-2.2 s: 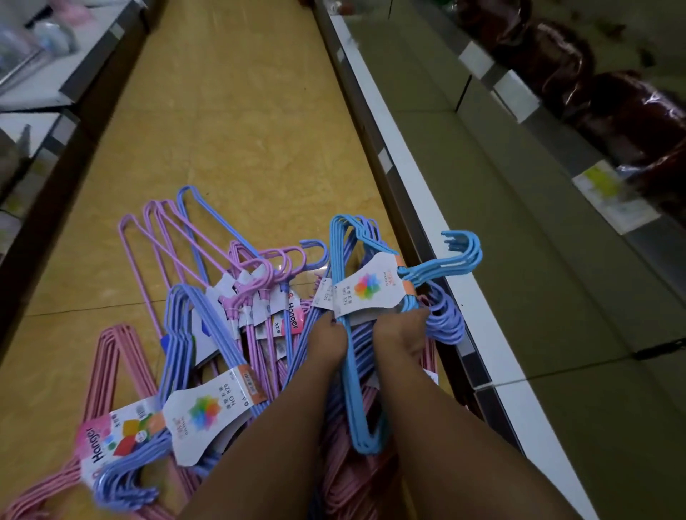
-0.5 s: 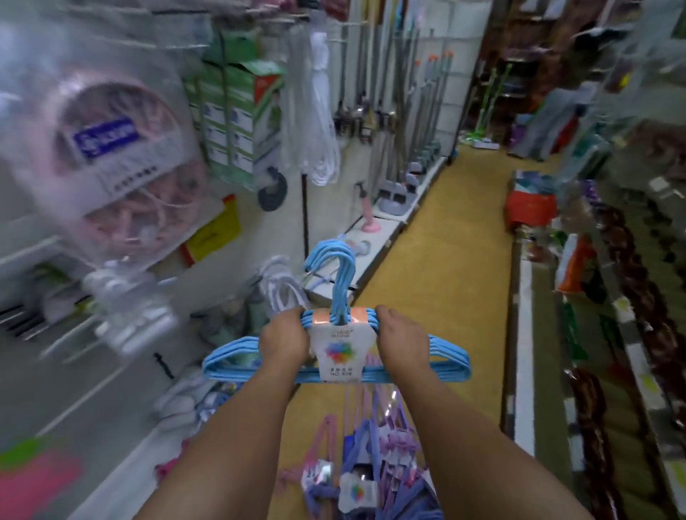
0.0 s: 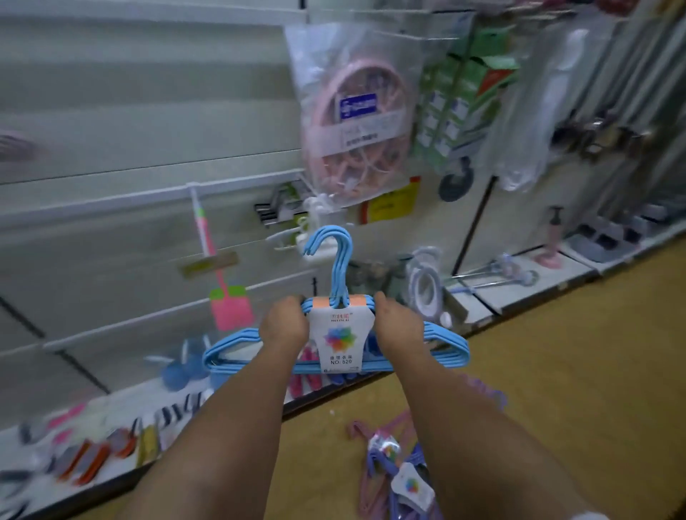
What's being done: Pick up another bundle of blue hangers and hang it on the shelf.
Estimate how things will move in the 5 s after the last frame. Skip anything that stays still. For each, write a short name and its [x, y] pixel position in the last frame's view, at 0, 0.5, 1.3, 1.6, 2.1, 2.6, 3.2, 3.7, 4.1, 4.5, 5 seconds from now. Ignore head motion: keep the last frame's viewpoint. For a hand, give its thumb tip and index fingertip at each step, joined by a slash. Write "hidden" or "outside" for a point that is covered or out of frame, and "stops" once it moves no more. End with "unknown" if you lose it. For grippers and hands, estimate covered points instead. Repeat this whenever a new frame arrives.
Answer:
light blue hanger bundle: [340, 338] [109, 424] outside outside hidden hidden hidden hidden hidden hidden hidden
left hand: [293, 313]/[307, 305] [41, 425]/[67, 394] outside outside unknown
right hand: [384, 318]/[380, 301] [179, 354]/[169, 342] outside outside outside unknown

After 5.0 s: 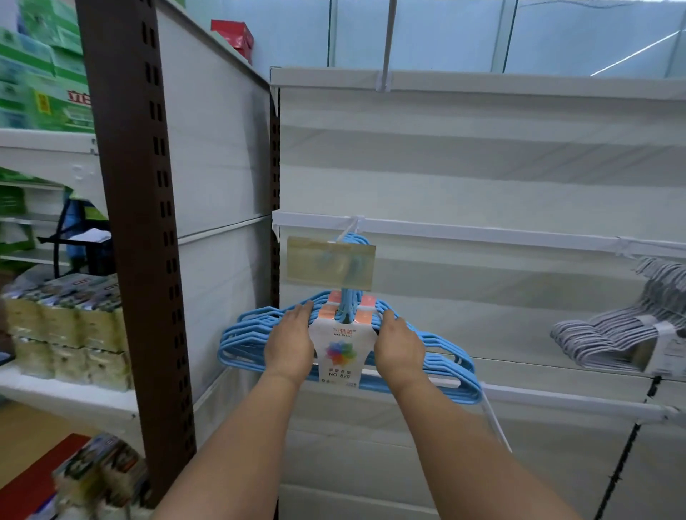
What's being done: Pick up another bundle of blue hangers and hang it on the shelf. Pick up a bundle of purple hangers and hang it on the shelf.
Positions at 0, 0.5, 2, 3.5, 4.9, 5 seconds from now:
light blue hanger bundle: [341, 352] [341, 341] [449, 402] hidden hidden hidden
left hand: [307, 323]/[306, 297] [307, 320]/[308, 288] outside unknown
right hand: [391, 337]/[388, 321] [393, 327]/[390, 305] outside unknown

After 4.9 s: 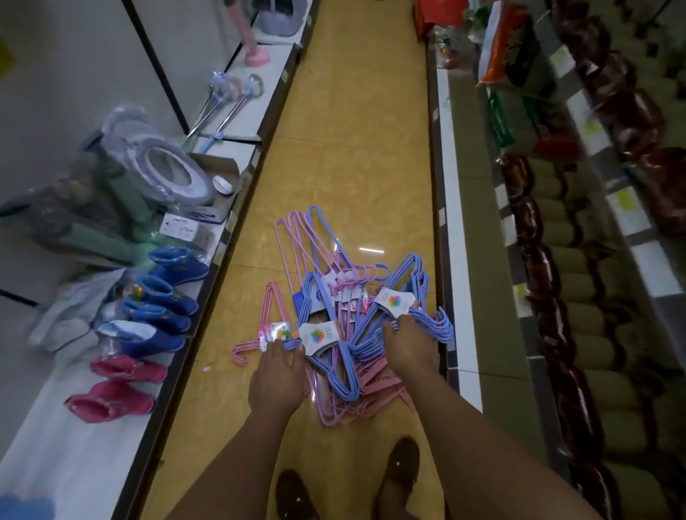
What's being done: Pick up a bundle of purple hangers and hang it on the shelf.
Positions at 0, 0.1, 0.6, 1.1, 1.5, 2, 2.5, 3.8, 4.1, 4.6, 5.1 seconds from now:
purple hanger bundle: [318, 336] [318, 336] [318, 336] [316, 334] [321, 331] [317, 323] [316, 322] outside hidden hidden hidden
left hand: [298, 342]/[283, 341] [299, 343]/[284, 340] [311, 342]/[303, 346] [306, 339]/[300, 346] [305, 331]/[303, 342] [302, 317]/[298, 321] [315, 298]/[306, 293] unknown
right hand: [386, 316]/[398, 317] [375, 312]/[388, 312] [345, 319]/[353, 320] [330, 329]/[341, 327] [336, 329]/[340, 324] [338, 316]/[342, 300] [334, 282]/[327, 274] unknown

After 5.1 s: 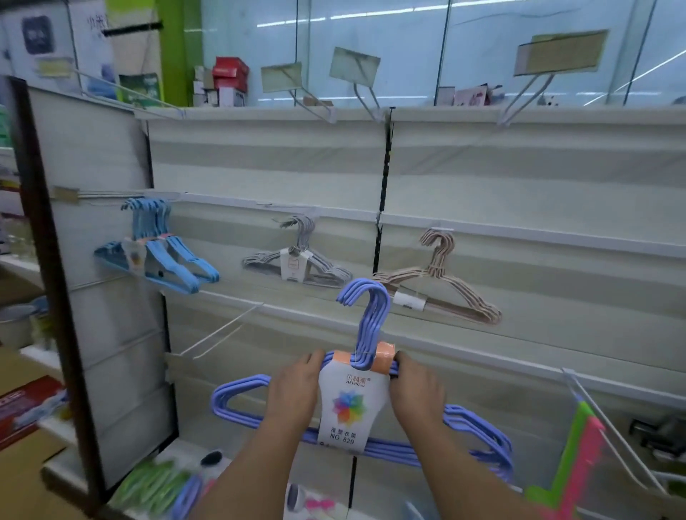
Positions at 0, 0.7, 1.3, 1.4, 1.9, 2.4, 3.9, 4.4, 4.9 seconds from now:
purple hanger bundle: [348, 406] [420, 330] [498, 285] [512, 270] [556, 216] [525, 189] [508, 190] [497, 192] [492, 206]
left hand: [312, 368]/[321, 350] [377, 328]/[395, 287] [447, 259]/[466, 232] [467, 229]/[486, 202] [505, 178]/[526, 155] [489, 152]/[506, 134] [537, 99]/[538, 98] [529, 103]/[532, 94] [502, 161]/[486, 156]
right hand: [402, 370]/[393, 363] [476, 308]/[473, 297] [568, 258]/[561, 254] [582, 243]/[573, 237] [618, 194]/[604, 194] [581, 170]/[572, 172] [548, 172]/[533, 167] [526, 180]/[514, 174] [534, 182]/[533, 180]

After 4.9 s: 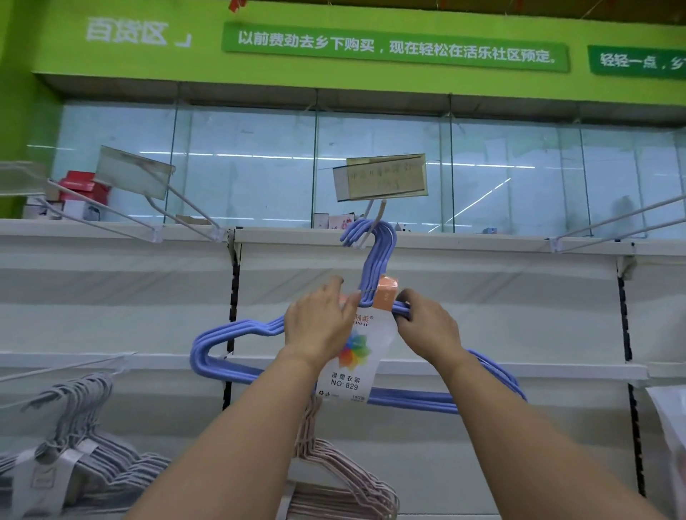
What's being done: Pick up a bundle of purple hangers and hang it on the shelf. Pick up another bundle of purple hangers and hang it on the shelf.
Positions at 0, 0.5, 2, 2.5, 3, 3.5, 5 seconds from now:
left hand: [356, 289]/[340, 281] [324, 293]/[328, 286] [263, 430]/[262, 410] outside outside unknown
right hand: [399, 310]/[397, 307] [404, 302]/[398, 305] [414, 424]/[424, 405] outside outside unknown

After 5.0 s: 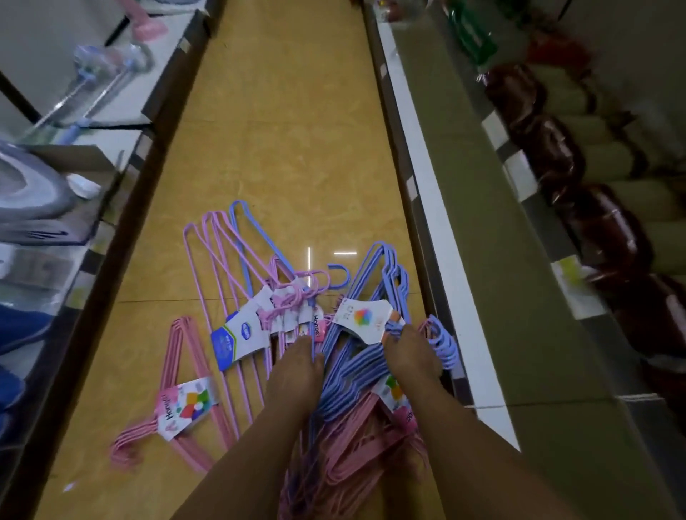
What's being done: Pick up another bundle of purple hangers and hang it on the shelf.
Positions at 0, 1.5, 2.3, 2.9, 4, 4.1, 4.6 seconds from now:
purple hanger bundle: [363, 317] [370, 307] [378, 309] [305, 15] hidden hidden hidden
left hand: [320, 349]/[307, 334] [318, 330]/[315, 326] [349, 313]/[347, 281] [94, 63]/outside unknown
right hand: [389, 333]/[404, 325] [375, 322]/[382, 331] [384, 304]/[407, 294] unknown

